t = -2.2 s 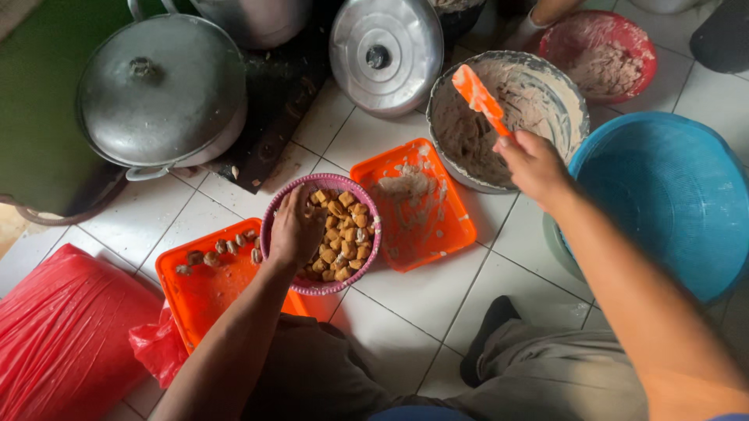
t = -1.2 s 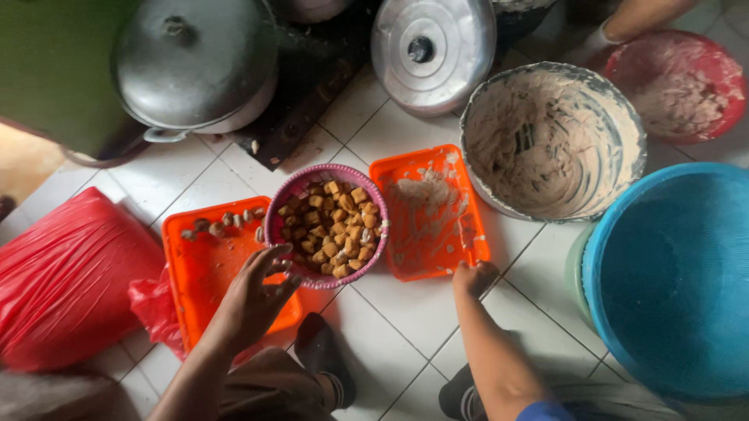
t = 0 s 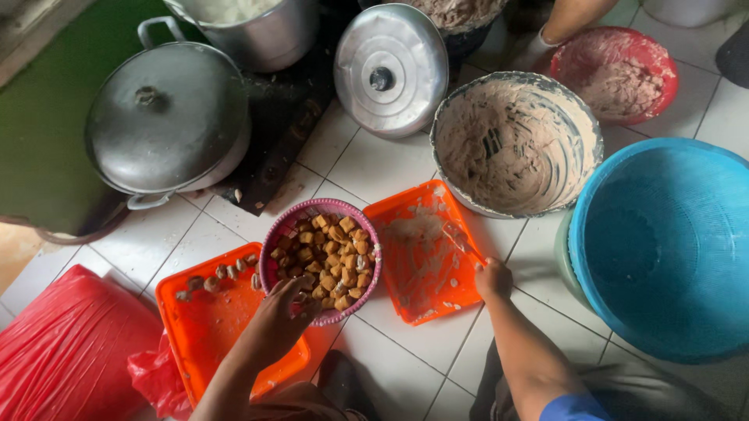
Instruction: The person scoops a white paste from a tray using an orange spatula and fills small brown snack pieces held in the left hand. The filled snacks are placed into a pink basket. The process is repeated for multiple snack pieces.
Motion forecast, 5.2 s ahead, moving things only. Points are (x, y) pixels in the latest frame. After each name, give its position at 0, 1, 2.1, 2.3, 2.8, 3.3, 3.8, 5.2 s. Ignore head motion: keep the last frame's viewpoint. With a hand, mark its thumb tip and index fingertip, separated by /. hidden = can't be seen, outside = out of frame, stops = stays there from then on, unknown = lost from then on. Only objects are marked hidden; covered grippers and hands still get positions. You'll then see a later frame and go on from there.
orange spatula: (465, 244) (500, 321) (381, 246) (390, 243) (433, 249) (460, 244) (448, 249) (490, 262)
pink basket of brown snacks: (321, 261) (321, 261) (320, 262) (320, 261) (358, 257) (383, 248) (380, 248) (386, 245)
orange tray with filled snacks: (226, 323) (226, 323) (226, 323) (226, 323) (228, 307) (230, 304) (199, 325) (199, 325)
orange tray with white paste: (424, 251) (457, 277) (465, 281) stops
small crumpled red plastic bag: (157, 377) (157, 377) (157, 377) (157, 377) (157, 377) (157, 377) (172, 367) outside
left hand: (315, 306)/(308, 277) (323, 237)/(313, 210) (258, 248)/(233, 239) (270, 244)/(249, 243) (255, 228)/(235, 224) (243, 337)/(232, 336) (188, 376)/(207, 380) (294, 355)/(285, 349)
right hand: (474, 254)/(485, 249) (491, 322)/(490, 345) (358, 255)/(365, 259) (356, 259)/(374, 262) (393, 264)/(409, 257) (418, 264)/(434, 253) (406, 266)/(420, 259) (461, 273)/(474, 270)

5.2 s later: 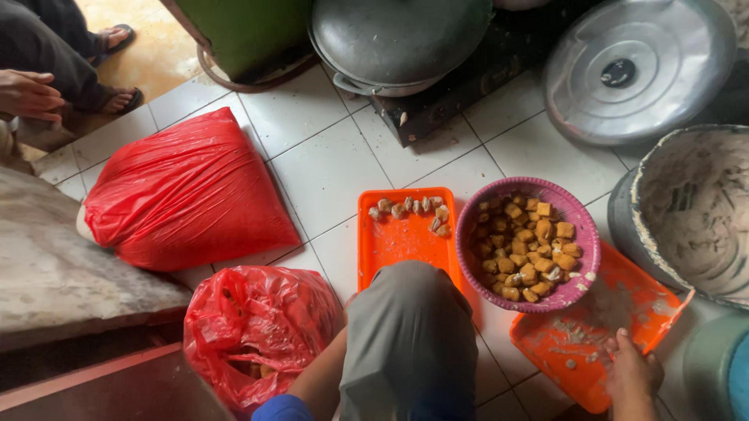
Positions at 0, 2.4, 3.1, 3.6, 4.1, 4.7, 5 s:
orange spatula: (667, 324) hidden (735, 336) outside (720, 343) outside outside
orange tray with filled snacks: (410, 246) (410, 246) (435, 221) (431, 219) stops
small crumpled red plastic bag: (260, 333) (249, 321) stops
left hand: (395, 295)/(385, 284) (325, 333)/(322, 311) (478, 243)/(463, 240) (488, 231)/(475, 217) (523, 227)/(511, 206) (542, 281)/(550, 273) (569, 300)/(551, 268)
right hand: (621, 316)/(634, 320) (637, 383)/(647, 398) (738, 325)/(740, 337) outside outside outside outside

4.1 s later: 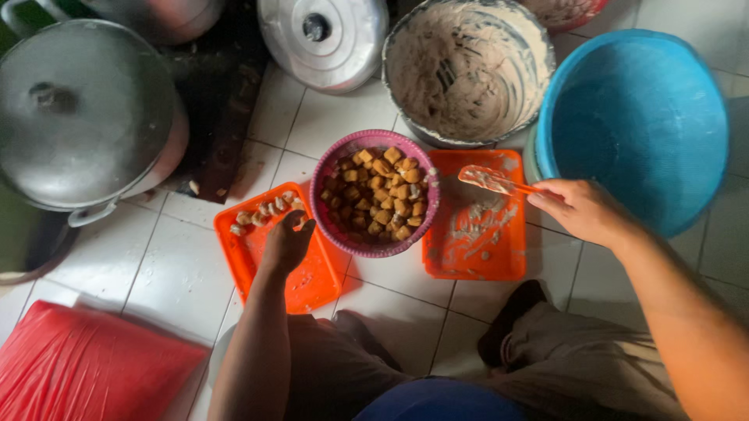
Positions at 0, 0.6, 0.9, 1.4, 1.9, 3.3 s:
orange spatula: (496, 182) (611, 180) (610, 195) (473, 177) (422, 212) (443, 202)
small brown snack piece: hidden hidden hidden (369, 221) (411, 261) (403, 248)
left hand: (320, 211)/(305, 200) (379, 230)/(381, 219) (409, 226)/(384, 212) (381, 218)/(381, 206) (409, 276)/(419, 266) (406, 251)/(402, 254)
right hand: (529, 197)/(530, 188) (639, 220)/(638, 221) (647, 230)/(652, 224) (482, 217)/(485, 223) (428, 258)/(421, 247) (438, 235)/(439, 229)

